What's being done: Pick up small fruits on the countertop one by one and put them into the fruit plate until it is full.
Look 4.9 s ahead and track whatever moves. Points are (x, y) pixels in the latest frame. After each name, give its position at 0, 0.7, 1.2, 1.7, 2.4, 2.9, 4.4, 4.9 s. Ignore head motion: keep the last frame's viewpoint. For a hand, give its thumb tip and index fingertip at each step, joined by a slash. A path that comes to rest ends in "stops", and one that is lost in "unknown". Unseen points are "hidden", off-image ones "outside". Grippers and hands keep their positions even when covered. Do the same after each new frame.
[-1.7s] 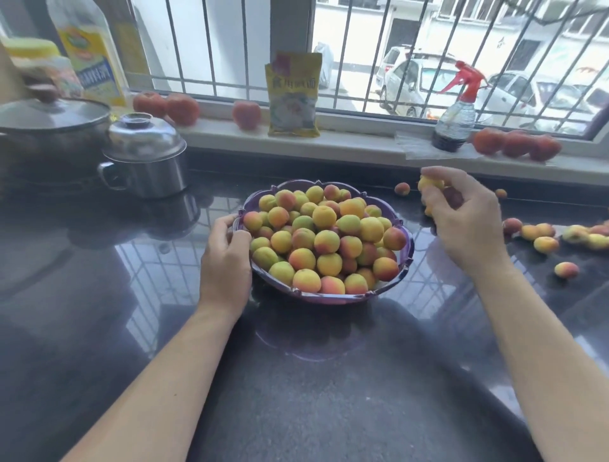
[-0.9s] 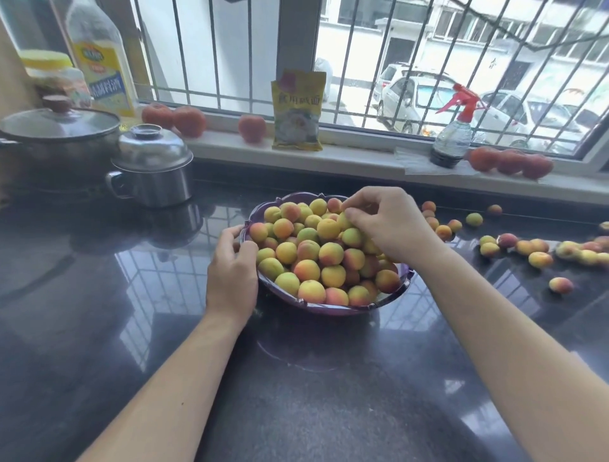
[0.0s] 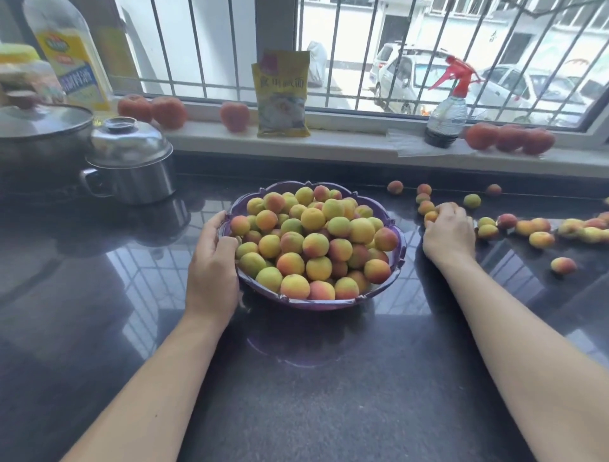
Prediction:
purple fruit plate: (315, 247) (315, 249) (323, 257) (327, 257) (325, 259) (325, 259) (328, 266) (335, 265)
orange-yellow apricot: (432, 218) (406, 161) (292, 249) (294, 254) (347, 265) stops
yellow apricot with pink blush: hidden hidden (419, 212) (419, 212) (421, 206) (421, 204) (311, 247) (327, 246)
left hand: (231, 239)/(231, 211) (213, 233)/(216, 212) (203, 242)/(219, 242) (237, 227)/(243, 214) (234, 227)/(240, 210) (237, 232)/(241, 209) (226, 242)/(235, 224) (244, 242)/(254, 219)
right hand: (435, 222)/(439, 214) (407, 160)/(398, 143) (279, 263)/(282, 244) (281, 262)/(268, 244) (417, 219)/(416, 200) (423, 215)/(420, 206) (286, 243)/(284, 244) (457, 260)/(442, 250)

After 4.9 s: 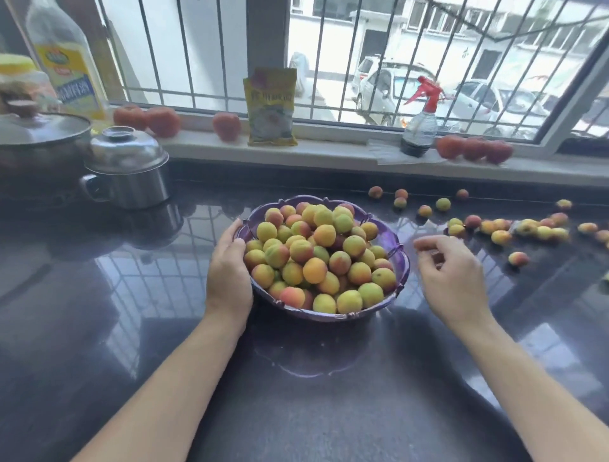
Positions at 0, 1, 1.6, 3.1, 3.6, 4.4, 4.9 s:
purple fruit plate: (322, 259) (361, 254) stops
red and yellow-green apricot: (518, 259) (505, 261) (421, 258) (401, 267) stops
yellow-orange apricot: (457, 231) (457, 231) hidden (457, 231) (416, 185) (338, 215) hidden
left hand: (240, 240)/(248, 220) (291, 253)/(283, 231) (296, 252)/(286, 231) (263, 234)/(272, 228) (286, 231)/(294, 214) (291, 229)/(292, 212) (281, 229)/(291, 214)
right hand: (426, 253)/(414, 245) (499, 258)/(495, 250) (412, 252)/(417, 241) (452, 229)/(454, 222) (421, 180)/(412, 173) (321, 223)/(317, 217) (397, 212)/(397, 202)

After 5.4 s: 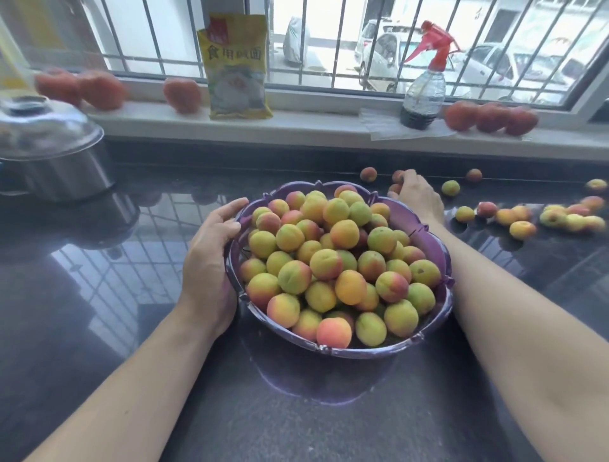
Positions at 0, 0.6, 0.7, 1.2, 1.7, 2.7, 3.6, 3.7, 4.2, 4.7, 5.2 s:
small green apricot: (395, 190) (402, 120) (375, 128) (329, 200) (321, 228) stops
green apricot with red cheek: (368, 175) (368, 175) (368, 175) hidden hidden (367, 176) (368, 211) (365, 211) (362, 245) (356, 254) (357, 254)
right hand: (396, 189)/(400, 181) (408, 117)/(396, 107) (377, 127)/(365, 115) (323, 203)/(317, 193) (306, 226)/(313, 224) (366, 179)/(363, 167) (370, 227)/(351, 199) (366, 232)/(348, 203) (359, 267)/(344, 235) (363, 273)/(345, 238) (433, 203)/(438, 187)

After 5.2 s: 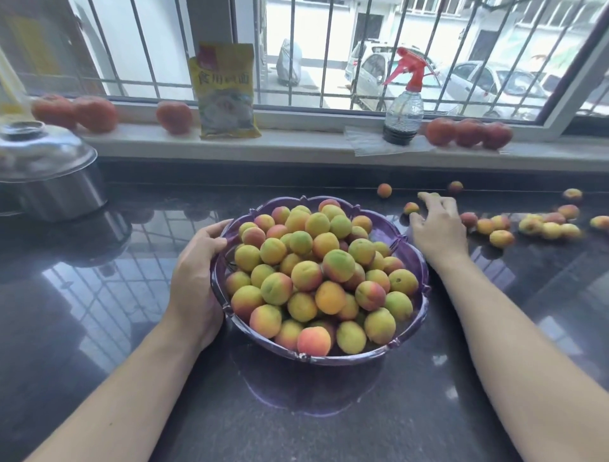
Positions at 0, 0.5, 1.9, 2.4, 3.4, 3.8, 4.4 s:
dark yellow apricot: (411, 209) (408, 216) (347, 233) stops
yellow-green apricot: hidden hidden hidden (442, 226) (424, 205) (380, 236) (370, 234)
right hand: (415, 215)/(419, 199) (408, 211)/(413, 214) (352, 199)/(351, 200) (437, 229)/(442, 212) (434, 208)/(424, 196) (379, 238)/(376, 226) (376, 236)/(371, 223)

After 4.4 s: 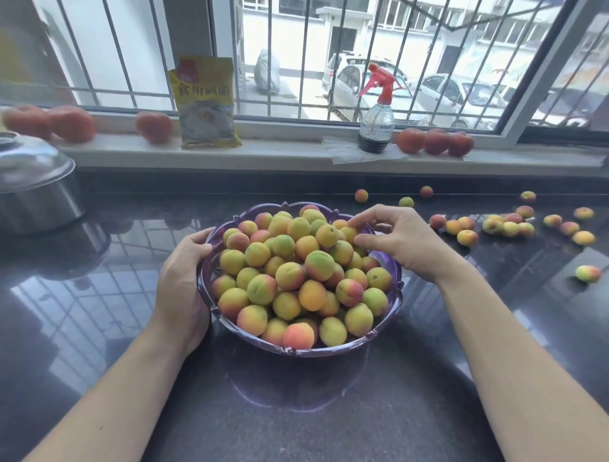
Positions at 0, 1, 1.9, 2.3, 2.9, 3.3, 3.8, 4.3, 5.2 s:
yellow-green apricot: (348, 236) (341, 252) stops
orange apricot with red blush: (361, 196) (372, 199) (260, 232) stops
green apricot: (406, 203) (406, 203) (406, 203) (406, 203) (406, 203) (403, 202) (400, 201) (400, 222) (365, 244)
right hand: (354, 238)/(349, 226) (365, 201)/(365, 194) (239, 224)/(247, 231) (230, 219)/(246, 233) (389, 234)/(388, 223) (389, 211)/(395, 196) (394, 199)/(398, 196) (398, 221)/(398, 210) (406, 216)/(403, 216)

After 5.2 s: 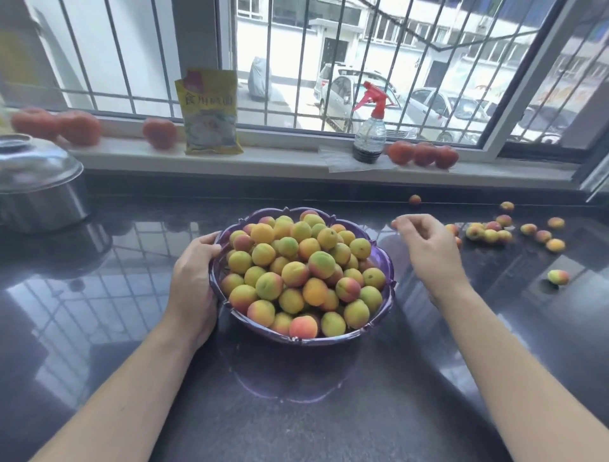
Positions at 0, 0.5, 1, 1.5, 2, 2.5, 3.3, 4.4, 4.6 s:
yellow and red apricot: (458, 242) (448, 242) (435, 247) (385, 240) (363, 260) (359, 254) stops
apricot with dark red cheek: (425, 228) (425, 228) (425, 228) (425, 228) (425, 228) (425, 228) (419, 221) (361, 297) (357, 297)
left hand: (219, 249)/(231, 239) (216, 249)/(228, 239) (222, 251)/(233, 239) (220, 251)/(234, 239) (219, 250)/(232, 239) (220, 250)/(233, 239) (217, 250)/(228, 238) (215, 275)/(219, 232) (216, 272)/(218, 233)
right hand: (397, 222)/(395, 222) (445, 247)/(455, 231) (437, 240)/(436, 239) (378, 243)/(382, 231) (361, 253)/(371, 247) (427, 262)/(420, 249) (418, 228)/(418, 221) (358, 310)/(356, 281) (355, 303)/(350, 284)

